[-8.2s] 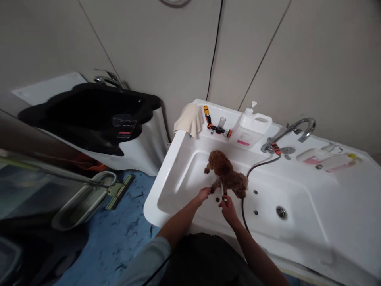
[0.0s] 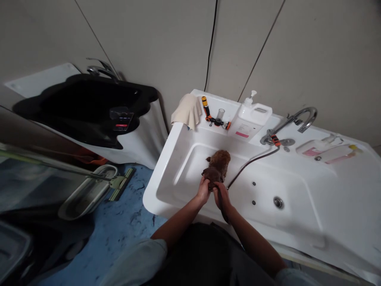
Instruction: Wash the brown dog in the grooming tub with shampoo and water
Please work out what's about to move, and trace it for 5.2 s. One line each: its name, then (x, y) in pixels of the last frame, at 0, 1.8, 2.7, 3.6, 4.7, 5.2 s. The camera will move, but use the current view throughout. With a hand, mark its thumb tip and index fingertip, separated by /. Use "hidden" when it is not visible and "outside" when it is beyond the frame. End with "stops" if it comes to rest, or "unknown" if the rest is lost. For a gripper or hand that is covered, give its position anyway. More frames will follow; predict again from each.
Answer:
left hand: (210, 181)/(209, 175) (211, 186)/(211, 179) (211, 188)/(209, 177) (204, 177)/(203, 180) unknown
right hand: (214, 188)/(212, 186) (212, 179)/(208, 179) (214, 179)/(210, 176) (214, 175)/(211, 175) (212, 193)/(208, 190) (208, 195)/(204, 191)

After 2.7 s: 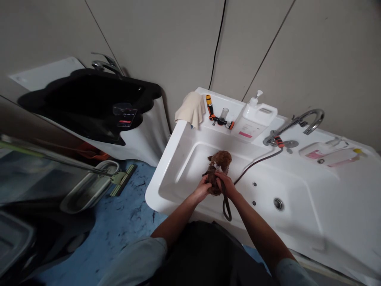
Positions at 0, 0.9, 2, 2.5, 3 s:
left hand: (213, 186)/(212, 175) (206, 176)/(205, 179) unknown
right hand: (216, 178)/(212, 174) (216, 174)/(213, 174) (214, 192)/(210, 188) (210, 194)/(206, 189) (211, 192)/(208, 192)

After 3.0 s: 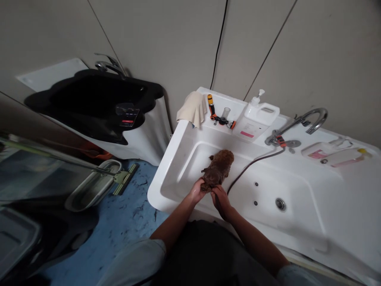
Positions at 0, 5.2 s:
left hand: (206, 182)/(206, 179) (212, 186)/(208, 187)

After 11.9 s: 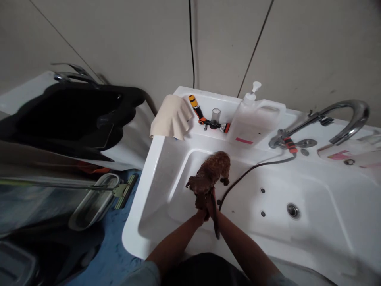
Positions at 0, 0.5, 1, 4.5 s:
small brown dog: hidden hidden (201, 179) (224, 193)

